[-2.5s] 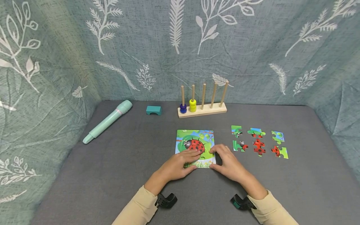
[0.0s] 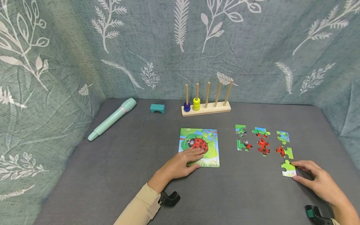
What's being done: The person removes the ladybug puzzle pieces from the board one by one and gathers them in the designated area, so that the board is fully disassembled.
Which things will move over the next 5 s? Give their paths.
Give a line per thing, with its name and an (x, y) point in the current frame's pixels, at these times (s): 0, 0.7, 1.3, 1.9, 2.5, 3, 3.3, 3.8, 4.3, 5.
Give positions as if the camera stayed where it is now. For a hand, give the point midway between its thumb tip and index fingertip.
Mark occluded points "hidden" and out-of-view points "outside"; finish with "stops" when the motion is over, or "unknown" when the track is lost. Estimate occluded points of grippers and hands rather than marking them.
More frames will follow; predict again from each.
green and white edge puzzle piece: (201, 162) (201, 162) (201, 162) (201, 162) (198, 160) (197, 158) (198, 158) (228, 158) (263, 167) (265, 168)
left hand: (195, 159) (195, 159) (188, 155) (185, 154) stops
right hand: (280, 168) (280, 162) (228, 152) (194, 156) (193, 158) (192, 157) (193, 156) (222, 156) (253, 164) (257, 165)

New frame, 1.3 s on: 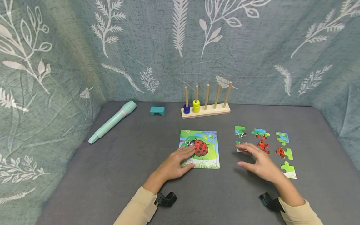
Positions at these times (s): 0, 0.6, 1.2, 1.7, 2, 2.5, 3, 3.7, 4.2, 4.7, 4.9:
green and white edge puzzle piece: (199, 162) (199, 162) (198, 161) (198, 159) (199, 159) (229, 159) (263, 168) stops
right hand: (228, 153) (194, 158) (194, 159) (192, 158) (194, 157) (222, 157) (254, 165) (257, 166) (249, 160) (204, 157) (190, 157)

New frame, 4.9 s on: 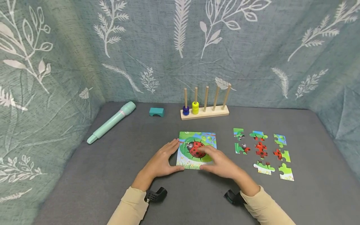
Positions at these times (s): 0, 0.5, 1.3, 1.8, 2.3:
green and white corner puzzle piece: (183, 161) (183, 161) (184, 160) (191, 156) (219, 155)
right hand: (190, 157) (181, 158) (181, 158) (185, 154) (213, 154)

